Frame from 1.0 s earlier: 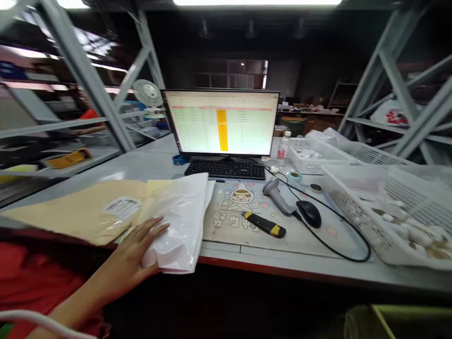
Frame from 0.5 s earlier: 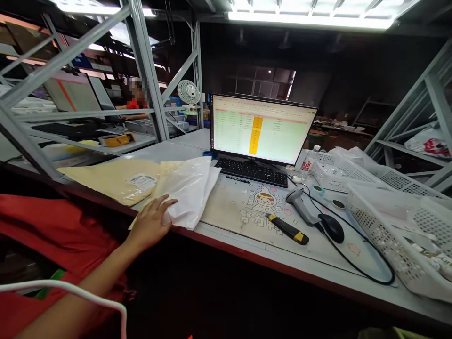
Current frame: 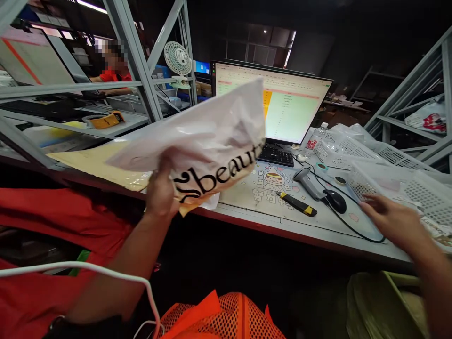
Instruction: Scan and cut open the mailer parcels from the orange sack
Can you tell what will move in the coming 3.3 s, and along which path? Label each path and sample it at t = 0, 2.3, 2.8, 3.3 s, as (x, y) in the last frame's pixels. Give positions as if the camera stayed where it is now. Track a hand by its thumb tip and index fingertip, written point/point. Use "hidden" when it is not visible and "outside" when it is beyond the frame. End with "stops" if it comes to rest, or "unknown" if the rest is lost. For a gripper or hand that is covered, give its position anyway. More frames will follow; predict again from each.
white and yellow plastic pouch: (205, 151) (242, 200) stops
white and yellow plastic pouch: (209, 201) hidden (247, 184) (254, 200)
gray handheld barcode scanner: (308, 183) (307, 185) (341, 175) (289, 190)
right hand: (363, 205)/(361, 199) (303, 193)/(304, 194) (334, 188)/(346, 196) (294, 207)/(293, 202)

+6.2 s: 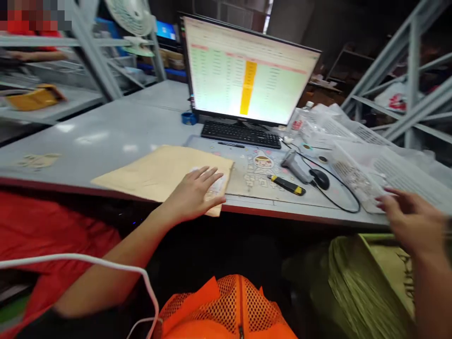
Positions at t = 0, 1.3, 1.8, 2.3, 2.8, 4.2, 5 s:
tan padded mailer with shipping label: (166, 176) (203, 168) stops
gray handheld barcode scanner: (295, 167) (283, 149) (288, 154) (292, 159) (292, 159) (265, 159) (294, 163)
left hand: (227, 202)/(225, 180) (268, 218)/(267, 196) (269, 218)/(267, 196) unknown

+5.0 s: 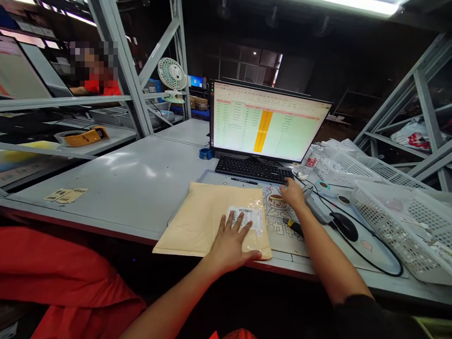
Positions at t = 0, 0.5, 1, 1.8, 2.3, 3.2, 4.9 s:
tan padded mailer with shipping label: (214, 221) (214, 221) (214, 221) (245, 208) (254, 226) (203, 228) (188, 243)
black and yellow utility knife: (295, 227) (295, 227) (295, 227) (326, 175) (376, 186) (290, 215) (298, 224)
left hand: (263, 255)/(251, 222) (261, 253)/(250, 222) (259, 256)/(251, 224) (208, 184)/(187, 191) (206, 184)/(206, 191) (135, 194)/(143, 193) (191, 199)/(184, 194)
right hand: (284, 186)/(286, 180) (265, 179)/(270, 172) unknown

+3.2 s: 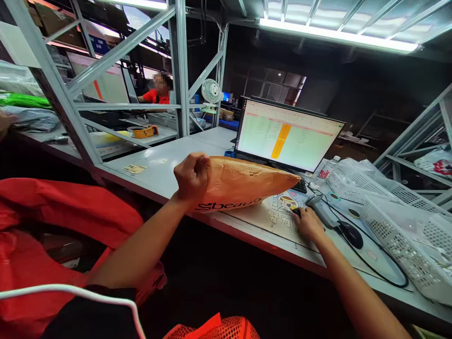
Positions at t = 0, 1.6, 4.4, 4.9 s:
tan padded mailer with shipping label: (240, 185) (226, 197) outside hidden
black and yellow utility knife: (298, 212) (302, 221) stops
left hand: (208, 158)/(206, 162) (230, 173)/(227, 168) unknown
right hand: (293, 212)/(299, 210) (252, 220)/(249, 218) outside unknown

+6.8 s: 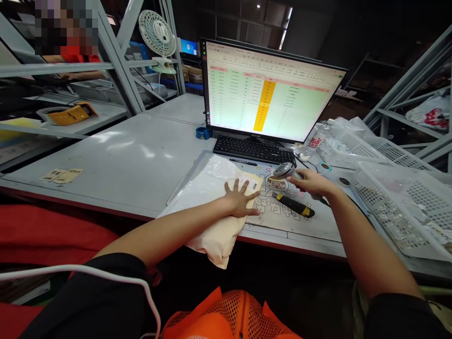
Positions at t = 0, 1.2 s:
gray handheld barcode scanner: (288, 172) (311, 183)
left hand: (263, 213)/(259, 191) (195, 229)/(221, 208)
right hand: (286, 179)/(292, 182) (272, 169)/(275, 157)

